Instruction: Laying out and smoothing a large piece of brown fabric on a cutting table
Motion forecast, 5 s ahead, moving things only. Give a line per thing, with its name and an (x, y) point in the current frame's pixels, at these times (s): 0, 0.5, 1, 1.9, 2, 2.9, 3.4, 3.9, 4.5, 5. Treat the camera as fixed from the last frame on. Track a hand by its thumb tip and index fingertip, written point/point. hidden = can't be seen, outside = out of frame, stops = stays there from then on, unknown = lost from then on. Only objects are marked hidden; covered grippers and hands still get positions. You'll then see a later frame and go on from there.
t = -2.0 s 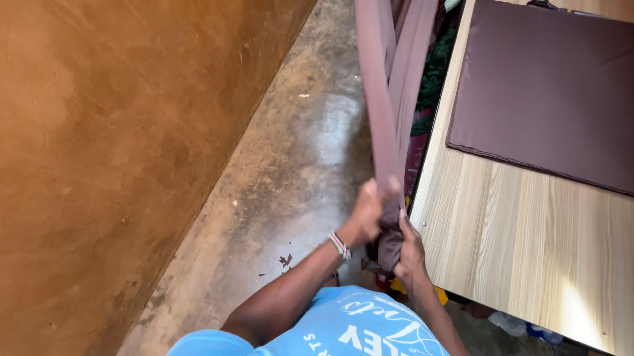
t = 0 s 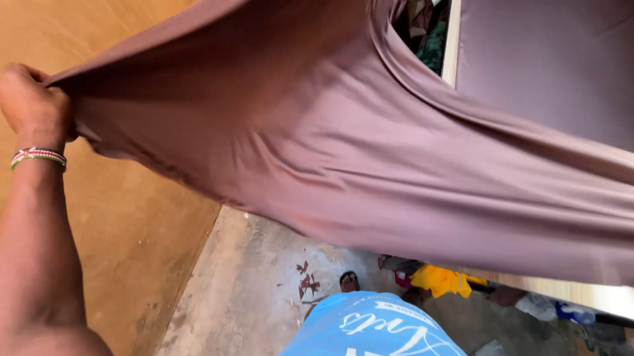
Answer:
large brown fabric: (327, 143) (369, 73) (383, 89) (408, 113) (406, 114) (385, 108) (389, 100) (384, 133) stops
left hand: (42, 94)/(46, 85) (103, 54)/(74, 50) (118, 103)/(109, 101) (317, 170)/(315, 169) (306, 169)/(303, 170) (382, 196)/(383, 197) (383, 201)/(388, 198) (382, 201)/(387, 196) (379, 202)/(381, 206) (355, 162)/(358, 170)

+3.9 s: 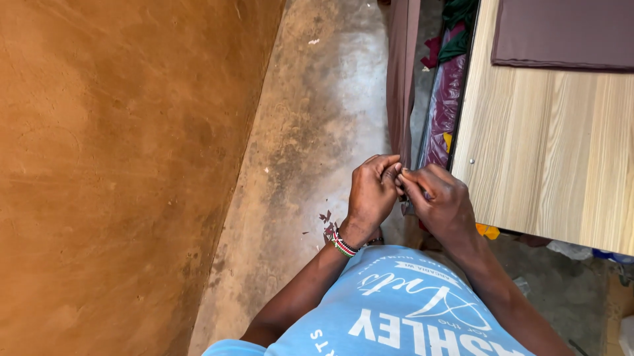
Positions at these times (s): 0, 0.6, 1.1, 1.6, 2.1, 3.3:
large brown fabric: (400, 84) (399, 78) (396, 85) (297, 70) (304, 57) outside
left hand: (399, 164)/(404, 158) (396, 164)/(399, 168) (363, 130)/(368, 138) unknown
right hand: (404, 178)/(403, 175) (391, 184)/(394, 189) (413, 149)/(404, 146) (349, 191)/(346, 183) (433, 196)/(436, 189) outside

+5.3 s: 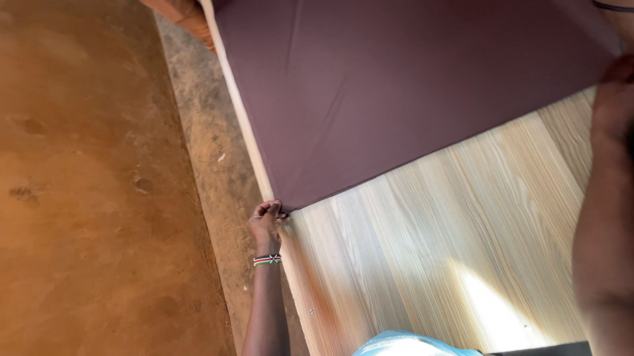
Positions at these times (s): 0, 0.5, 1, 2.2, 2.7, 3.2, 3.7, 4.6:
large brown fabric: (396, 79) (381, 60) (357, 70) (325, 112) (323, 115) (309, 118) (323, 75) (355, 93)
left hand: (278, 202)/(275, 205) (285, 193)/(283, 196) (281, 199)/(282, 202) (284, 201)/(287, 200) (284, 202)/(286, 202) (286, 205)/(286, 208) (290, 203)/(288, 202) (283, 208)/(285, 210)

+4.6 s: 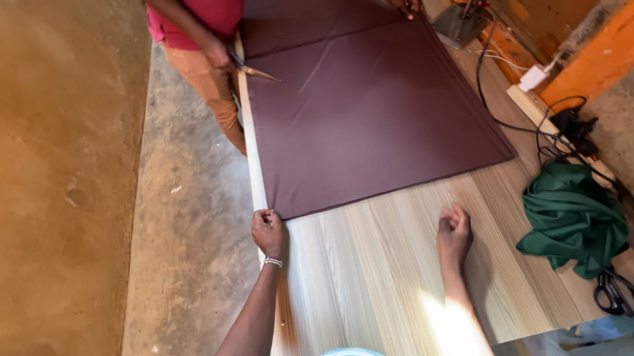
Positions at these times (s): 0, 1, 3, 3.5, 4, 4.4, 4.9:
large brown fabric: (367, 119) (382, 118) (377, 110) stops
left hand: (271, 213)/(272, 215) (273, 212)/(274, 215) (266, 96)/(251, 92) (292, 198)/(292, 182) (285, 200)/(284, 186) stops
right hand: (446, 217)/(452, 207) (479, 129)/(485, 117) unknown

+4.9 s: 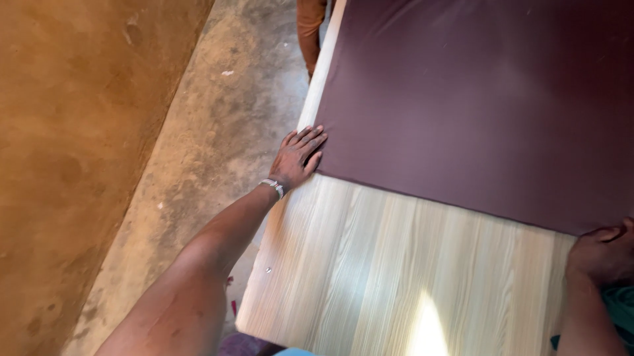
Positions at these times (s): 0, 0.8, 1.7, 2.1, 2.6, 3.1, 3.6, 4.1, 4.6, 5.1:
left hand: (319, 153)/(326, 136) (319, 151)/(327, 135) (318, 151)/(328, 133) (318, 151)/(327, 133) (318, 150)/(327, 132) (318, 150)/(327, 132) (318, 149)/(328, 132) (318, 151)/(326, 133) (314, 155)/(312, 125) (261, 210)/(259, 181)
right hand: (613, 231)/(622, 225) (613, 229)/(629, 219) (615, 229)/(630, 221) (615, 228)/(630, 221) (615, 228)/(629, 221) (615, 228)/(629, 221) (615, 230)/(633, 220) (593, 235)/outside (411, 250)/(432, 250) (273, 228)/(287, 213)

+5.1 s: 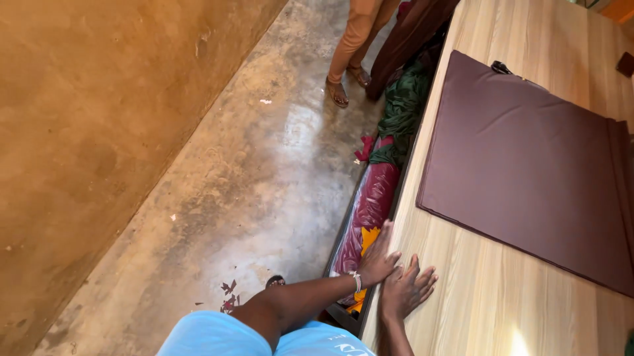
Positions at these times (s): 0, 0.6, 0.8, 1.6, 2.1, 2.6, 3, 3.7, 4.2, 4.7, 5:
long length of brown fabric: hidden (420, 19) (420, 19) (367, 178) (363, 205) (287, 228) (299, 204) (321, 203) (362, 180) (370, 160) (386, 172)
left hand: (400, 252)/(391, 226) (320, 264)/(317, 274) (320, 246)/(312, 257) (350, 236)/(350, 241) (303, 287)/(311, 287) (44, 264)/(53, 239) (59, 199)/(62, 187) (114, 187)/(115, 179) (309, 215)/(307, 210) (343, 219)/(345, 216) (345, 255)/(349, 239)
right hand: (401, 270)/(415, 258) (360, 264)/(367, 246) (359, 252)/(361, 237) (375, 217)/(370, 211) (332, 265)/(329, 265) (343, 317)/(340, 303) (384, 318)/(385, 298) (388, 307)/(389, 329) (343, 296)/(348, 307) (343, 298)/(356, 312) (387, 283)/(381, 273)

